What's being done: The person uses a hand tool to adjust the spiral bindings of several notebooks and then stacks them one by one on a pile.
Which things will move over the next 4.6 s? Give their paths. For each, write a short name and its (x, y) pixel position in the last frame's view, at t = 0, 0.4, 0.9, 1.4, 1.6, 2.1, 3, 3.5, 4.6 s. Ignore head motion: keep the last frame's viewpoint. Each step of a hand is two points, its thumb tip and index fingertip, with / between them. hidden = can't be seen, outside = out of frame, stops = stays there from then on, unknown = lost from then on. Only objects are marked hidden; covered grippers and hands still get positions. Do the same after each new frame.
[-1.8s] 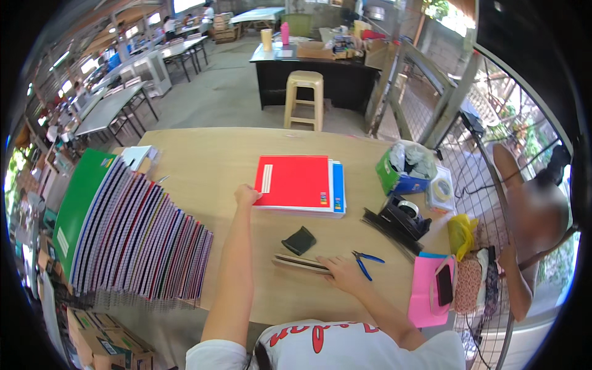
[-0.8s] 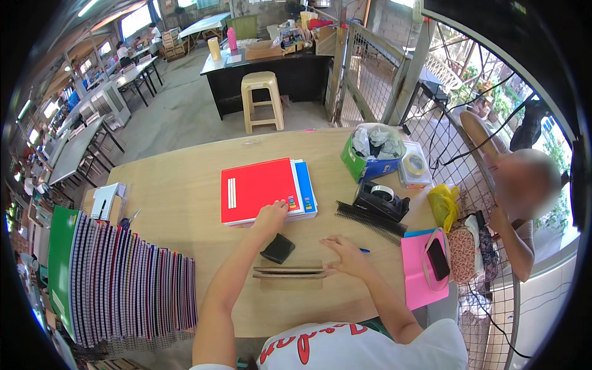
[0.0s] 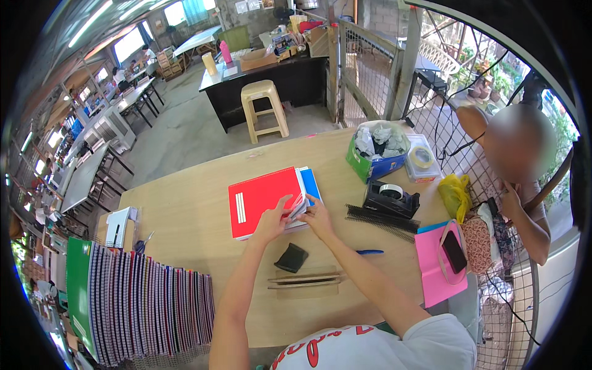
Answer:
red notebook: (265, 201) (265, 200) (265, 199) (264, 201) (264, 202) (256, 202) (252, 264) (297, 258) (294, 281)
left hand: (288, 219)/(288, 196) (293, 221)/(288, 194) (291, 219)/(288, 192) (291, 222)/(286, 191) (290, 221)/(283, 190) (272, 213)/(246, 196) (234, 278)/(227, 276) (275, 285)/(267, 269) (349, 277)/(340, 270)
right hand: (296, 216)/(306, 195) (297, 216)/(307, 193) (300, 217)/(307, 193) (301, 218)/(308, 192) (299, 218)/(308, 191) (292, 184)/(302, 182) (279, 268)/(280, 257) (329, 277)/(328, 262) (370, 221)/(369, 214)

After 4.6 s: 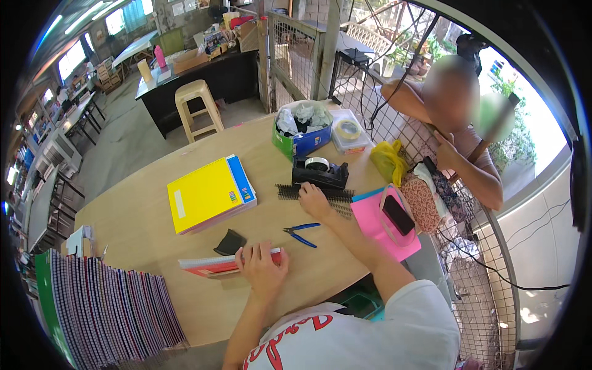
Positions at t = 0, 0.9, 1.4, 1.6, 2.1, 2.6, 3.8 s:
red notebook: (231, 265) (227, 270) (226, 272) (226, 271) (225, 268) (223, 274) (234, 272)
black spiral coil: (316, 200) (312, 246) (309, 250) (311, 251) (306, 253) (291, 264) (304, 257)
dark green rubber pad: (230, 243) (230, 243) (230, 243) (230, 243) (230, 243) (230, 243) (284, 248)
left hand: (282, 251)/(269, 245) (274, 266)/(272, 262) (273, 263)/(273, 260) (272, 263)/(271, 256) (275, 261)/(270, 250) (279, 275)/(274, 263) (278, 267)/(272, 265)
right hand: (300, 198)/(297, 191) (294, 257)/(284, 254) (292, 262)/(282, 251) (287, 262)/(280, 253) (286, 258)/(282, 255) (284, 253)/(274, 229) (295, 256)/(282, 252)

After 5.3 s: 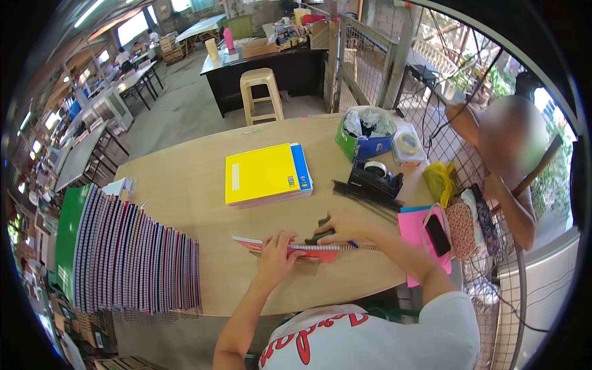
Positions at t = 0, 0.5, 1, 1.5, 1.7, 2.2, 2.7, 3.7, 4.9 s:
red notebook: (287, 250) (289, 252) (290, 251) (289, 249) (288, 250) (288, 250) (287, 250) (286, 262) (285, 253)
black spiral coil: (331, 247) (320, 247) (314, 253) (306, 245) (305, 248) (294, 248) (297, 247) (293, 267) (294, 253)
dark green rubber pad: (322, 232) (309, 234) (294, 233) (291, 228) (284, 227) (268, 232) (263, 230) (295, 225) (295, 225)
left hand: (299, 253)/(297, 240) (279, 247)/(274, 240) (271, 247)/(258, 239) (260, 245)/(249, 237) (257, 244)/(246, 237) (253, 242)/(243, 234) (251, 244)/(235, 228) (241, 264)/(232, 258) (239, 248)/(231, 242)
right hand: (323, 244)/(321, 233) (308, 241)/(305, 233) (295, 243)/(297, 236) (288, 233)/(288, 228) (283, 237)/(276, 228) (272, 236)/(267, 232) (265, 237)/(266, 230) (344, 267)/(350, 269) (339, 260)/(344, 261)

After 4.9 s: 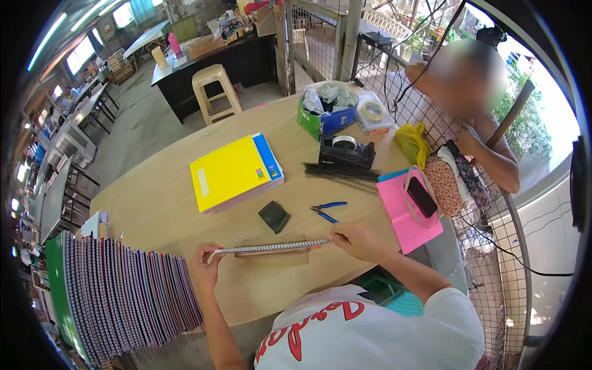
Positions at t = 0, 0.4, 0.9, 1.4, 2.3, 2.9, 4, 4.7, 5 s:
red notebook: (271, 248) (264, 248) (275, 246) (276, 241) (283, 242) (279, 245) (282, 248) (292, 242) (288, 250)
black spiral coil: (279, 246) (277, 248) (287, 241) (291, 235) (300, 231) (271, 243) (295, 244) (318, 232) (326, 246)
dark green rubber pad: (274, 216) (274, 216) (272, 217) (288, 229) (280, 228) (270, 225) (315, 230) (349, 201) (319, 225)
left hand: (224, 254)/(215, 251) (221, 252)/(211, 247) (238, 253)/(226, 243) (258, 243)/(223, 234) (272, 243)/(230, 236) (266, 244)/(226, 239) (274, 246)/(244, 240) (287, 241)/(267, 239) (289, 245)/(278, 241)
right hand: (328, 243)/(332, 242) (326, 245)/(326, 241) (284, 222)/(263, 212) (286, 235)/(279, 236) (287, 234)/(287, 237) (296, 217)/(270, 233) (320, 217)/(311, 227) (353, 207)/(330, 221) (342, 203)/(321, 220)

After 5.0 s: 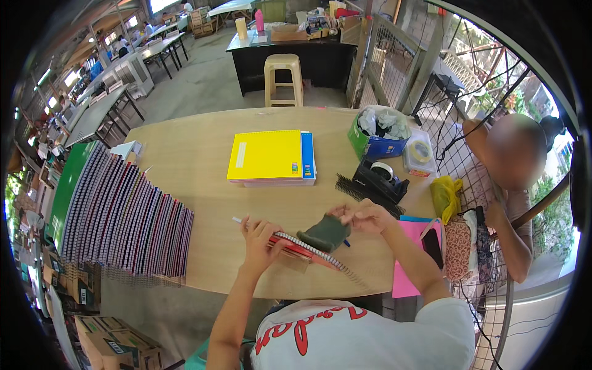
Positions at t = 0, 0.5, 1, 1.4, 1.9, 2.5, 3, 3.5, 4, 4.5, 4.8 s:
red notebook: (289, 244) (289, 244) (280, 240) (287, 242) (290, 239) (286, 238) (284, 234) (287, 237) (285, 234) stops
black spiral coil: (323, 255) (340, 259) (329, 268) (333, 255) (351, 252) (337, 246) (343, 248) (349, 255) (353, 252) (359, 258) (357, 257)
dark green rubber pad: (325, 233) (326, 247) (319, 247) (322, 230) (329, 239) (336, 275) stops
left hand: (291, 240)/(283, 233) (293, 246)/(288, 240) (292, 245)/(287, 229) (294, 247)/(286, 229) (295, 243)/(288, 225) (299, 241)/(297, 230) (308, 244)/(315, 236) stops
right hand: (353, 223)/(330, 230) (324, 242)/(320, 244) (336, 247)/(318, 242) (341, 239)/(325, 234) (349, 242)/(332, 240) (361, 209)/(354, 211) (342, 249)/(346, 249) (339, 255)/(341, 250) (336, 256)/(342, 245) (336, 254)/(341, 247) (344, 254)/(345, 246)

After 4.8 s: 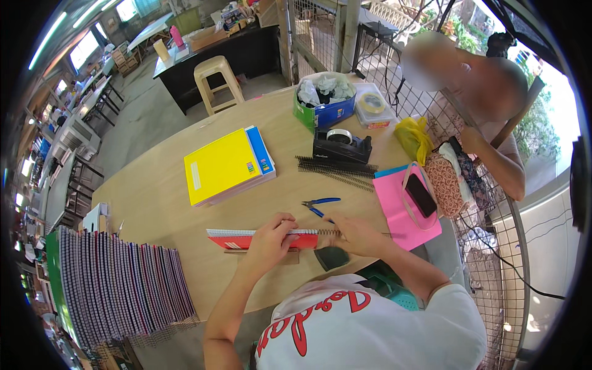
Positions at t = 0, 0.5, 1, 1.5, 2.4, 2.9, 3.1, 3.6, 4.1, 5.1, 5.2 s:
red notebook: (262, 240) (263, 240) (263, 240) (264, 239) (266, 253) (263, 244) stops
black spiral coil: (346, 233) (344, 233) (354, 237) (358, 245) (351, 233) (353, 237) (354, 246) (362, 238) (357, 243) (345, 233) (344, 230)
dark green rubber pad: (332, 256) (332, 256) (332, 256) (332, 256) (332, 256) (332, 256) (332, 256) (332, 256) (332, 256) (351, 219) (346, 211)
left hand: (293, 237)/(295, 229) (294, 236)/(294, 231) (293, 237)/(295, 232) (293, 238)/(299, 232) (293, 265)/(303, 256) (303, 253)/(306, 245) (307, 248)/(308, 242) (307, 243)/(307, 239) (310, 247)/(310, 241) (309, 245)/(306, 241) (308, 244)/(303, 241)
right hand: (331, 235)/(330, 226) (330, 237)/(329, 227) (327, 238)/(329, 229) (331, 245)/(330, 224) (328, 261)/(322, 256) (328, 258)/(324, 252) (326, 248)/(325, 240) (328, 242)/(323, 231) (321, 244)/(322, 237) (355, 240)/(344, 219) (350, 223)/(331, 215)

